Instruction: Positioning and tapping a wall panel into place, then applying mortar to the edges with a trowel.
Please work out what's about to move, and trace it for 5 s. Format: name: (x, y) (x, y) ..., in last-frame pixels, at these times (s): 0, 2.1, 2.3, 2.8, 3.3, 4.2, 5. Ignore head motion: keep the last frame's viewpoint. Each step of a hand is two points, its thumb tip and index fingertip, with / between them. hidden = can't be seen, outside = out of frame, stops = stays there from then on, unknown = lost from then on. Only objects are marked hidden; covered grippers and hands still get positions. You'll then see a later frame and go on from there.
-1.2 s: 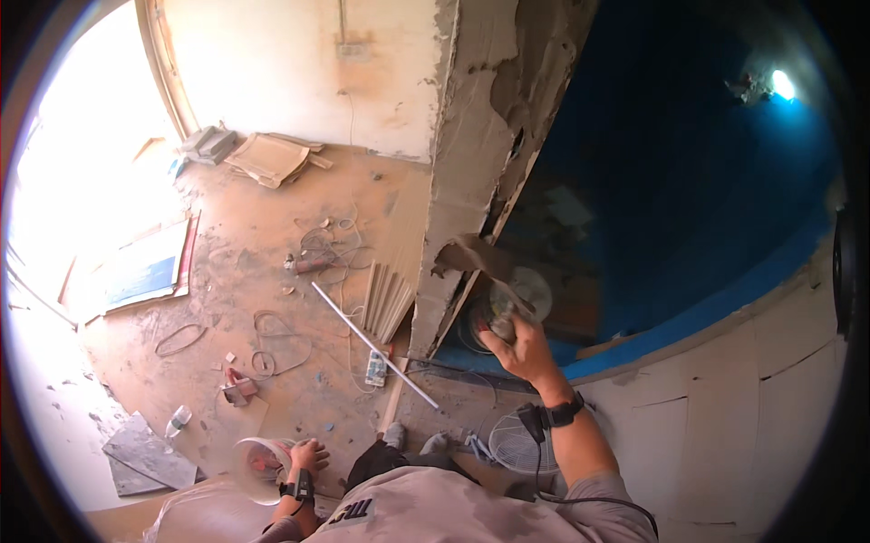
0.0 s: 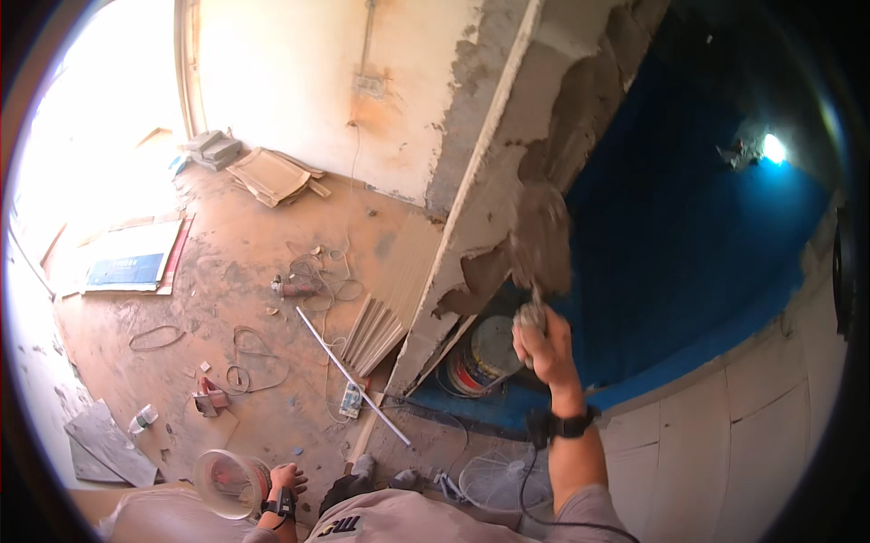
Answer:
mortar-covered trowel: (537, 265) (452, 348) (452, 346) (447, 335) (471, 364) (597, 286) (663, 217)
left hand: (292, 464)/(294, 464) (287, 475)/(288, 474) (289, 493)/(288, 494) (306, 477)/(306, 477) (308, 461)/(310, 461) (327, 376)/(329, 377) (375, 292)/(380, 287)
right hand: (526, 317)/(523, 323) (436, 371)/(443, 379) (434, 367)/(440, 375) (440, 361)/(447, 366) (460, 384)/(471, 378) (572, 325)/(602, 335) (657, 284)/(616, 288)

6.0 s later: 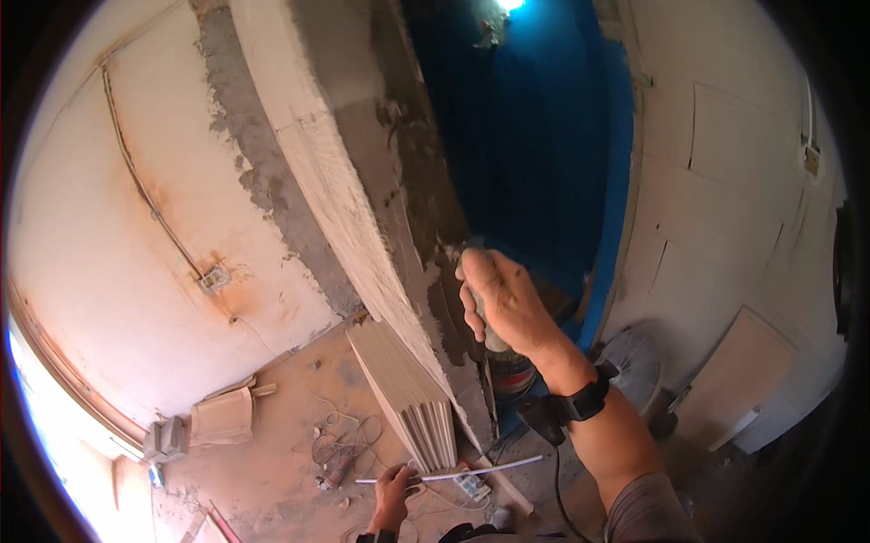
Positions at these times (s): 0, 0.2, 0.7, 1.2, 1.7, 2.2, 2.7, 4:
mortar-covered trowel: (449, 247) (461, 296) (475, 357) (478, 395) (472, 419) (459, 408) (491, 372) (486, 422)
left hand: (404, 471)/(407, 468) (411, 470)/(411, 468) (374, 441)/(368, 435) (362, 246)/(328, 225) (355, 243)/(341, 230) (375, 242)/(358, 218) (383, 244)/(364, 216) (385, 234)/(361, 210)
right hand: (475, 253)/(464, 283) (484, 309)/(479, 334) (493, 379)/(491, 385) (495, 415)/(493, 414) (489, 442)/(482, 453) (467, 431)/(454, 443) (502, 383)/(487, 397) (461, 450)/(472, 445)

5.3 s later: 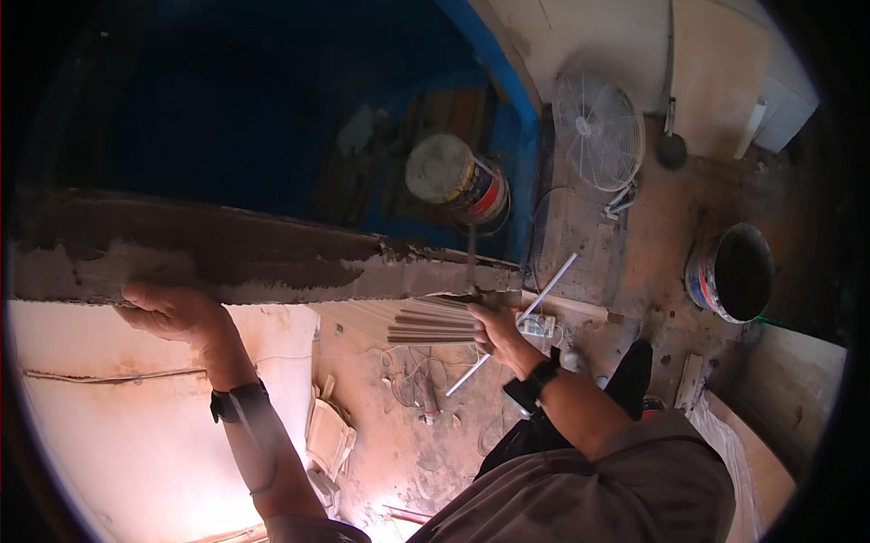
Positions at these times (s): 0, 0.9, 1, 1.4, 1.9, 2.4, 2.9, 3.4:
mortar-covered trowel: (473, 271) (396, 274) (395, 271) (404, 281) (409, 282) (410, 287) (394, 274) (436, 285)
left hand: (126, 288)/(119, 290) (124, 292)/(122, 288) (124, 293)/(122, 286) (122, 301)/(125, 287) (119, 303)/(118, 301) (143, 286)/(115, 298) (121, 299)/(124, 286) (141, 303)/(109, 319)
right hand: (470, 307)/(477, 313) (433, 290)/(437, 279) (435, 287)/(438, 277) (446, 299)/(448, 289) (450, 291)/(452, 280) (454, 291)/(457, 284) (450, 280)/(452, 269) (474, 282)/(477, 278)

